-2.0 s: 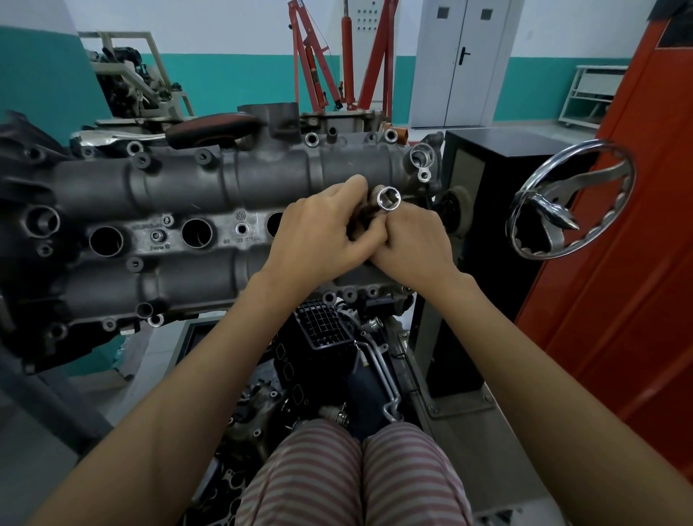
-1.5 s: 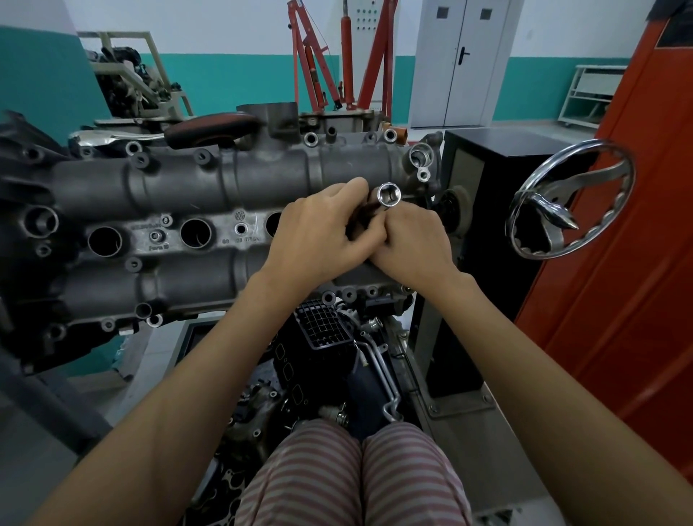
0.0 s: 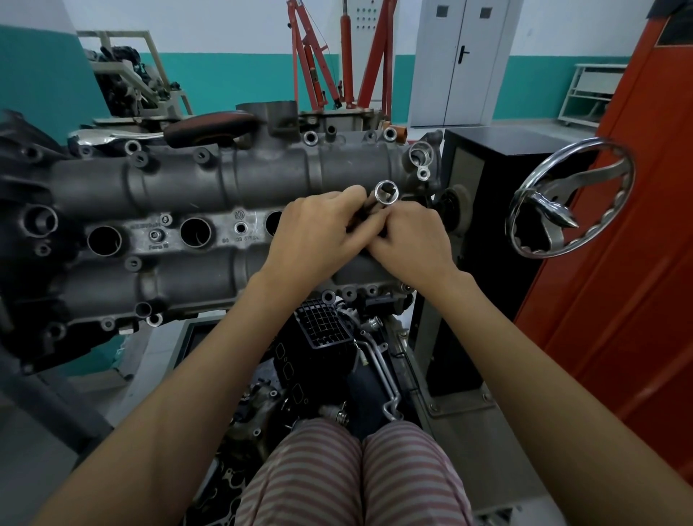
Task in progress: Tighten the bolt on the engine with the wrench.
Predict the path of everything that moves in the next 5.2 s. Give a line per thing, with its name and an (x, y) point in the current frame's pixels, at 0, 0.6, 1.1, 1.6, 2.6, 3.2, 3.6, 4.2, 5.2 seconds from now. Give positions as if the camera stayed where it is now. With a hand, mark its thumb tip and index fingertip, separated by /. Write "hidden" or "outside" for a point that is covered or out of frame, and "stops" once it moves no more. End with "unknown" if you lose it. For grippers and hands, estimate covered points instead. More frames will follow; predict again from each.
right hand: (360, 221)/(364, 228) (359, 219)/(367, 228) (355, 219)/(358, 225) (354, 223)/(361, 227) (360, 222)/(366, 228) (359, 223)/(365, 228) (351, 221)/(364, 225) (352, 220)/(363, 227) (356, 221)/(379, 228)

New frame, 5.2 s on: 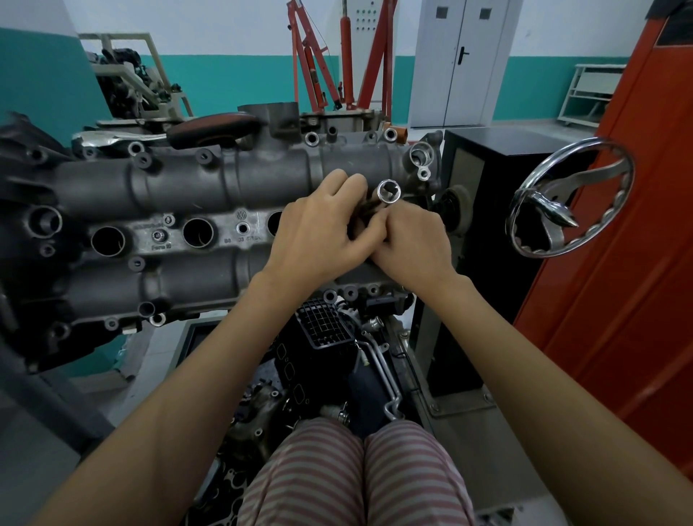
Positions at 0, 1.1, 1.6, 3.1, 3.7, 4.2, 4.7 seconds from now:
right hand: (357, 221)/(380, 227) (354, 217)/(372, 216) (360, 218)/(375, 223) (358, 217)/(374, 227) (360, 217)/(371, 219) (358, 213)/(374, 216) (359, 218)/(373, 226)

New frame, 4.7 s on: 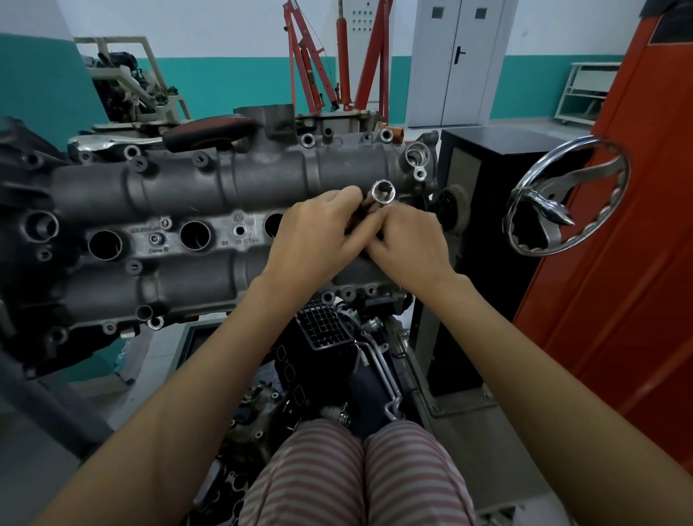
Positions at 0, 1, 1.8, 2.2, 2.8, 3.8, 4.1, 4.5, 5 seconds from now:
right hand: (356, 219)/(370, 227) (355, 217)/(371, 215) (351, 221)/(363, 224) (358, 220)/(372, 220) (360, 219)/(373, 218) (353, 220)/(363, 227) (356, 218)/(370, 212) (359, 222)/(372, 228) (357, 223)/(371, 229)

